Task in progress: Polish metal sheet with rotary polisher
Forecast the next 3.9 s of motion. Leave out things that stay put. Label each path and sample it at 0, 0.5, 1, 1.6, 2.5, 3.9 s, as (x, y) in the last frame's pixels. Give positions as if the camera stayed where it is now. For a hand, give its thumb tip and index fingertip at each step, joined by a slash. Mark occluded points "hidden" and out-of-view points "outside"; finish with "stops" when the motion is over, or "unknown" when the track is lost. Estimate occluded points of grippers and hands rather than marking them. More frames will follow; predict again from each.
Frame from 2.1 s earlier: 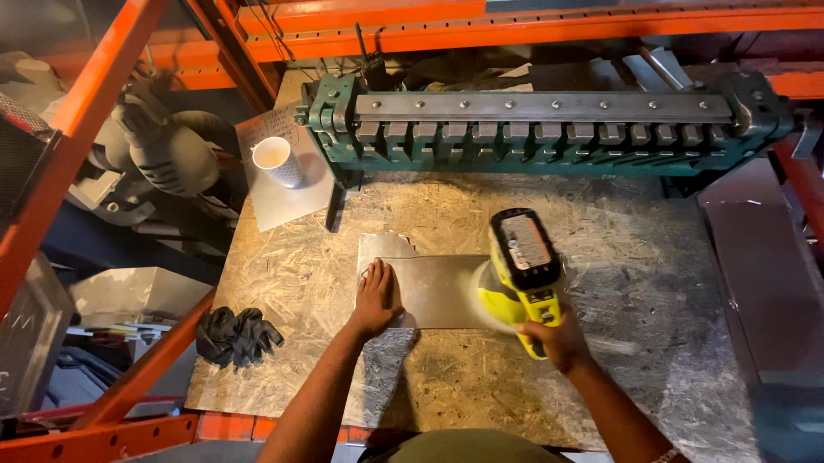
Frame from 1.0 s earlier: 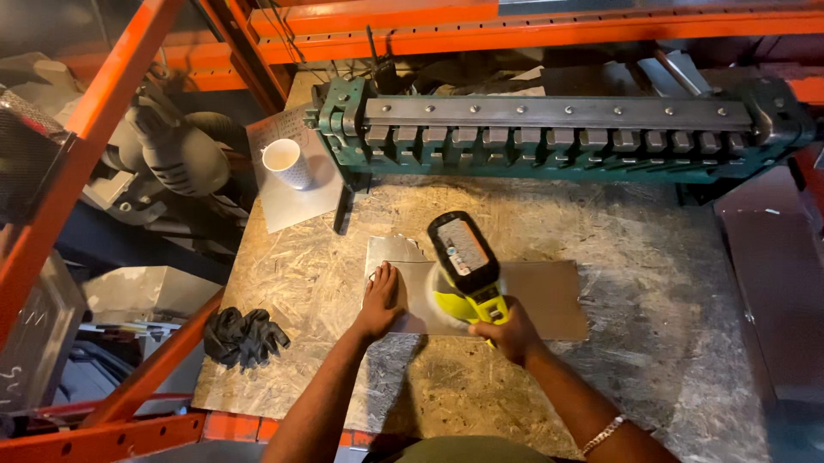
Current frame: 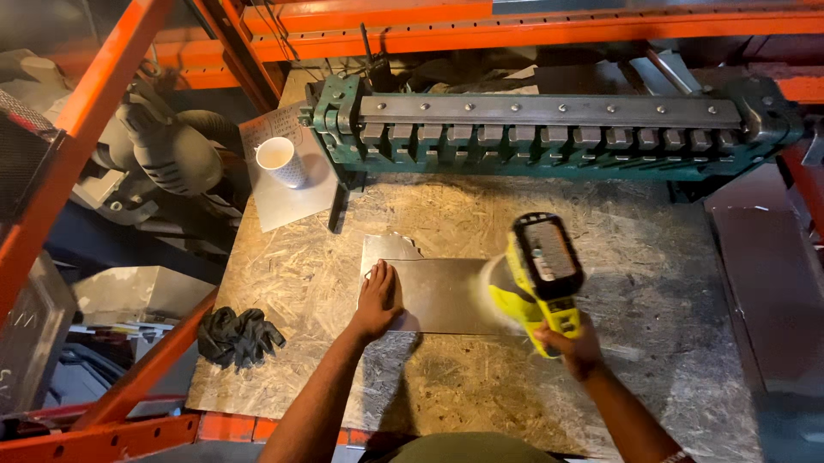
yellow and black cordless rotary polisher: (538, 280) (563, 283) (500, 281) (456, 273) (529, 281) (453, 275)
right hand: (535, 331)/(543, 325) (556, 335)/(565, 337) (497, 337)/(501, 329) (452, 329)/(464, 319) (520, 334)/(530, 330) (442, 335)/(454, 329)

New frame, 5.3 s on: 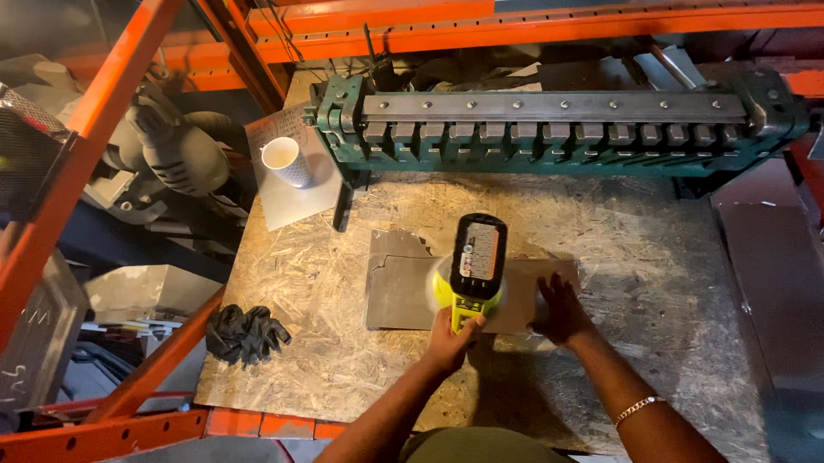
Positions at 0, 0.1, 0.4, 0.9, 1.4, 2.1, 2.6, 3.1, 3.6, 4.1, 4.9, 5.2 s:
yellow and black cordless rotary polisher: (472, 274) (483, 274) (476, 267) (399, 275) (373, 259) (397, 259) (428, 273) (392, 284) (377, 279) (394, 247) (399, 269) (378, 262)
left hand: (485, 314)/(474, 328) (490, 315)/(482, 328) (487, 308)/(480, 319) (419, 314)/(413, 321) (391, 287)/(389, 298) (412, 293)/(409, 300) (437, 312)/(430, 319) (415, 325)/(414, 332) (403, 311)/(402, 315) (414, 278)/(411, 285) (420, 307)/(417, 312) (401, 295)/(398, 303)

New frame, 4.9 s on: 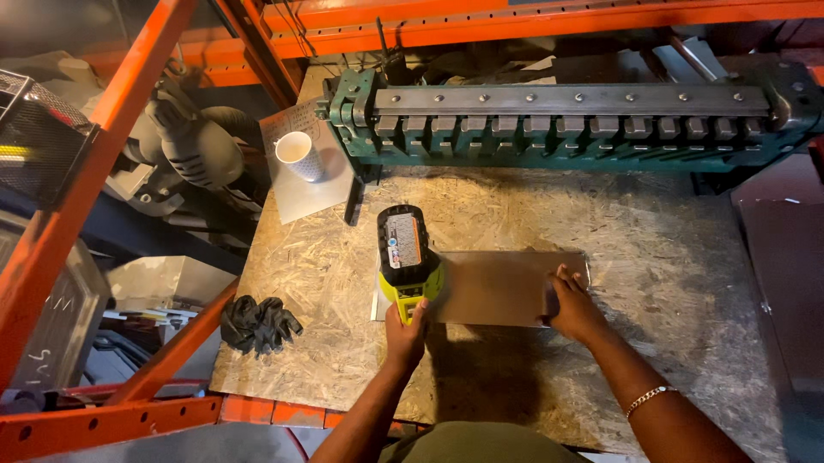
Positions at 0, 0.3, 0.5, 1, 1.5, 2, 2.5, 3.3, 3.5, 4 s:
yellow and black cordless rotary polisher: (408, 262) (388, 255) (386, 247) (373, 239) (385, 234) (396, 259) (386, 281) (398, 240) (394, 239) (388, 261)
left hand: (429, 300)/(425, 305) (410, 288)/(407, 297) (406, 277)/(404, 287) (397, 268)/(398, 281) (407, 263)/(405, 273) (413, 291)/(410, 298) (406, 320)/(402, 338) (416, 270)/(414, 284) (412, 269)/(410, 282) (405, 294)/(405, 302)

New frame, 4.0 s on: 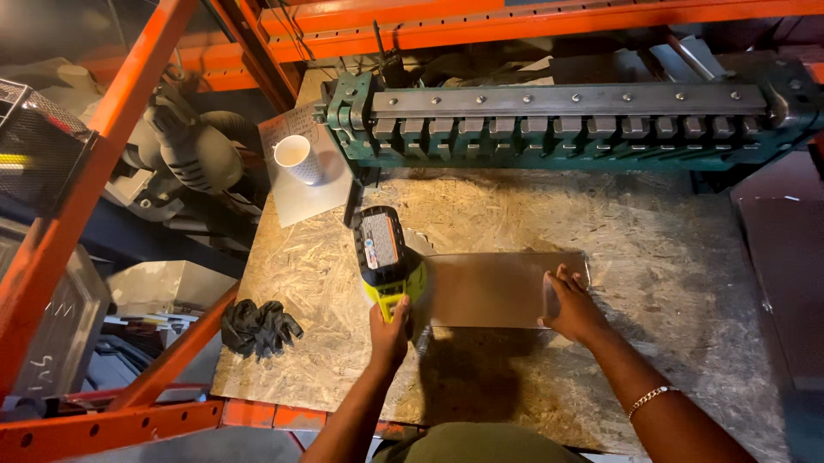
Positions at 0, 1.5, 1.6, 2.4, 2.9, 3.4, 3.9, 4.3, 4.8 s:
yellow and black cordless rotary polisher: (388, 264) (488, 269) (491, 268) (423, 263) (390, 269) (424, 265) (461, 261) (483, 261) (512, 261)
left hand: (405, 297)/(406, 305) (489, 312)/(480, 320) (491, 311)/(483, 319) (426, 302)/(422, 313) (399, 306)/(399, 321) (433, 306)/(428, 317) (462, 302)/(457, 311) (490, 304)/(481, 316) (516, 306)/(508, 318)

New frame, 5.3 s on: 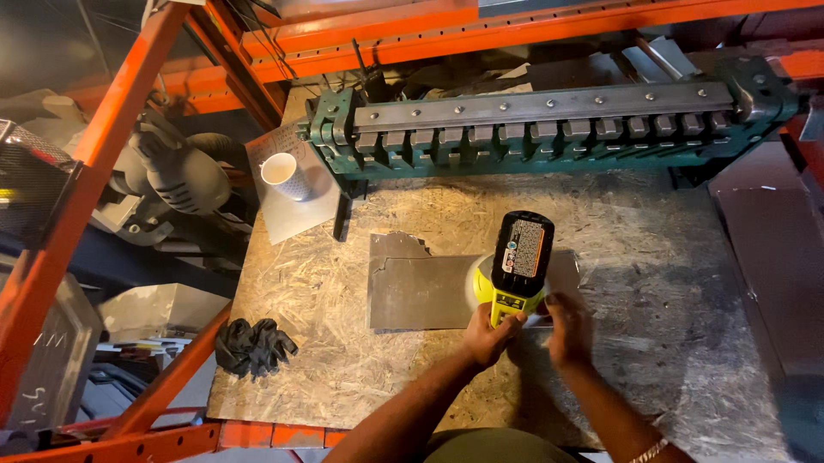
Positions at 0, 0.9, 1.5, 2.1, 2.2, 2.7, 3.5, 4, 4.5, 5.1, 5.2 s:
yellow and black cordless rotary polisher: (516, 269) (517, 273) (550, 265) (549, 266) (539, 269) (525, 277) (561, 241) (562, 251) (537, 265) (549, 266) (548, 273)
left hand: (523, 314)/(519, 328) (414, 301)/(396, 275) stops
right hand: (543, 299)/(541, 304) (520, 299)/(517, 315) (548, 282)/(543, 300) (544, 290)/(538, 310) (538, 296)/(532, 315) (508, 324)/(545, 309) (549, 284)/(561, 285) (549, 298)/(562, 296) (533, 313)/(542, 295) (539, 314)/(553, 304) (541, 325)/(556, 313)

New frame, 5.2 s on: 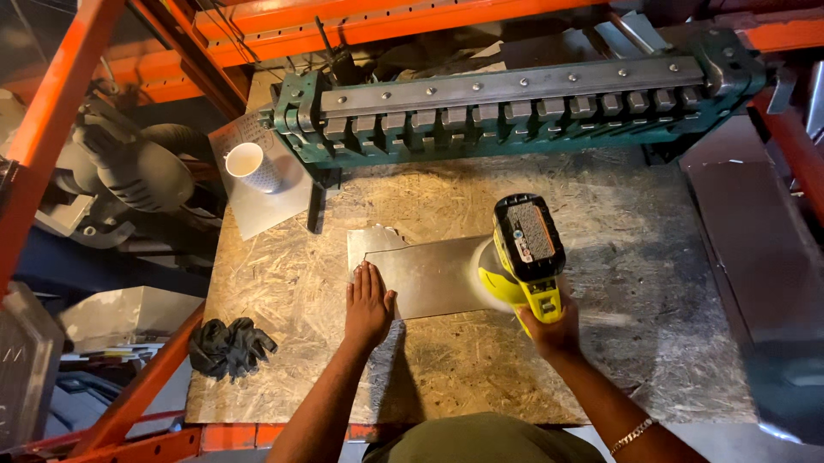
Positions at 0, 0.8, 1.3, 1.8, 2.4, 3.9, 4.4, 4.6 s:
yellow and black cordless rotary polisher: (524, 257) (518, 235) (526, 230) (507, 242) (458, 253) (508, 254) (454, 258) (451, 264)
right hand: (519, 310)/(533, 296) (510, 286)/(526, 274) (515, 280)/(528, 273) (503, 299)/(512, 288) (460, 309)/(466, 295) (504, 306)/(513, 296) (463, 310)/(467, 295) (462, 315)/(465, 300)

